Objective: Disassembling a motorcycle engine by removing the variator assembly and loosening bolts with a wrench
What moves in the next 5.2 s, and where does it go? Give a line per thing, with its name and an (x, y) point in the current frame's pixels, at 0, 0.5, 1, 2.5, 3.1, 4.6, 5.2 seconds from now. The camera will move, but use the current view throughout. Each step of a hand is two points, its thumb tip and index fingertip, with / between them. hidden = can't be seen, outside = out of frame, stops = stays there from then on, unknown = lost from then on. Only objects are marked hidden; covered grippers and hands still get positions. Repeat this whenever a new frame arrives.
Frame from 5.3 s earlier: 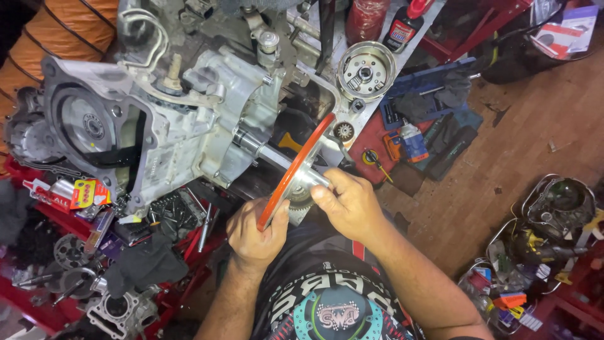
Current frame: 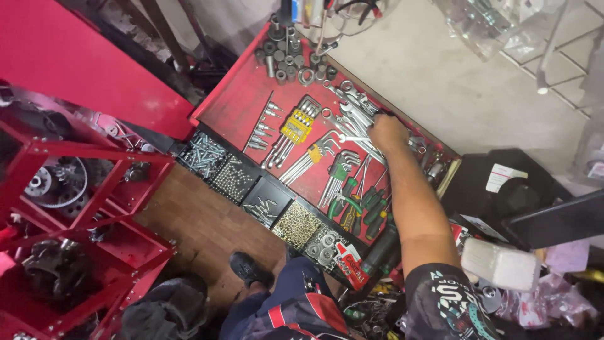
silver combination wrench: hidden hidden (203, 305) outside outside outside outside
right hand: (368, 128)/(374, 128) (406, 121)/(408, 114) (211, 317)/(216, 316) outside outside outside outside

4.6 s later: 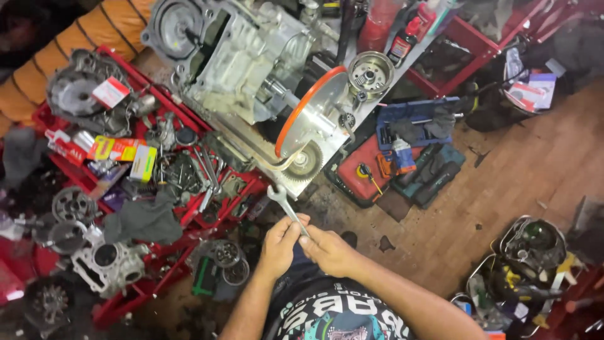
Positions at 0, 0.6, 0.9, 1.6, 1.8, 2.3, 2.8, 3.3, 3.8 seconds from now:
orange-rimmed metal disc: (312, 112) (312, 112) (312, 112) (328, 117) (323, 111) (323, 125) (329, 121) (349, 126) (352, 129)
silver combination wrench: (291, 212) (267, 155) (276, 136) (283, 126) (285, 122) (279, 127) (283, 130) (233, 165) (198, 173)
left hand: (296, 225)/(306, 221) (254, 175)/(260, 160) (258, 161)/(268, 138) (265, 158)/(269, 132) (266, 155)/(270, 131) (258, 159)/(264, 132) (267, 157)/(270, 135) (227, 183)/(230, 168) (203, 185)/(198, 170)
right hand: (302, 240)/(299, 243) (311, 196)/(308, 185) (327, 170)/(338, 153) (332, 134)/(341, 122) (328, 132)/(339, 121) (326, 137)/(335, 123) (323, 135)/(334, 122) (344, 146)/(353, 129) (226, 202)/(230, 194)

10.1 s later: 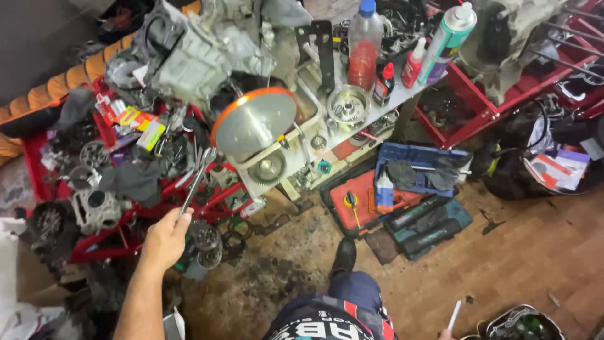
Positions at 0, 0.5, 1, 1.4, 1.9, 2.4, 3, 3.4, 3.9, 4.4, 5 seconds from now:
silver combination wrench: (195, 184) (223, 166) (220, 148) (219, 146) (241, 148) (243, 150) (256, 154) (261, 154) (249, 154) (232, 150) (254, 151)
steel rod: hidden (389, 247) (299, 230) (277, 189) (272, 175) (268, 171) (254, 160) (249, 162) (260, 163) (270, 168) (263, 162)
left hand: (187, 216)/(191, 211) (209, 179)/(216, 172) (181, 166)/(205, 157) (182, 164)/(214, 160) (209, 165)/(231, 156) (216, 168)/(233, 156) (238, 170)/(247, 156) (240, 170)/(251, 157) (216, 166)/(226, 169) (202, 168)/(210, 160) (231, 169)/(237, 164)

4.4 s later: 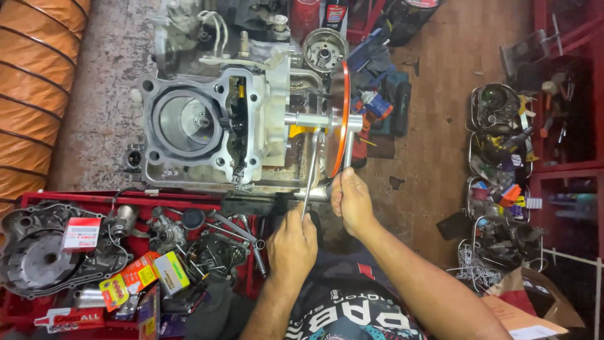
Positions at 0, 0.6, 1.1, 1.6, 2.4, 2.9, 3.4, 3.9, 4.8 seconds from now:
silver combination wrench: (310, 175) (317, 159) (315, 157) (327, 159) (339, 158) (333, 161) (322, 155) (313, 161) (307, 160)
left hand: (307, 217)/(302, 205) (316, 193)/(312, 186) (319, 179)/(317, 179) (326, 181)/(323, 186) (341, 184)/(333, 183) (335, 186)/(328, 184) (324, 191)/(325, 187) (312, 196)/(313, 196) (304, 198)/(299, 176)
right hand: (350, 168)/(337, 188) (348, 169)/(331, 197) (345, 168)/(329, 190) (355, 167)/(337, 189) (361, 166)/(345, 194) (361, 169)/(345, 197) (350, 178)/(335, 186) (351, 177)/(335, 187) (342, 171)/(329, 180)

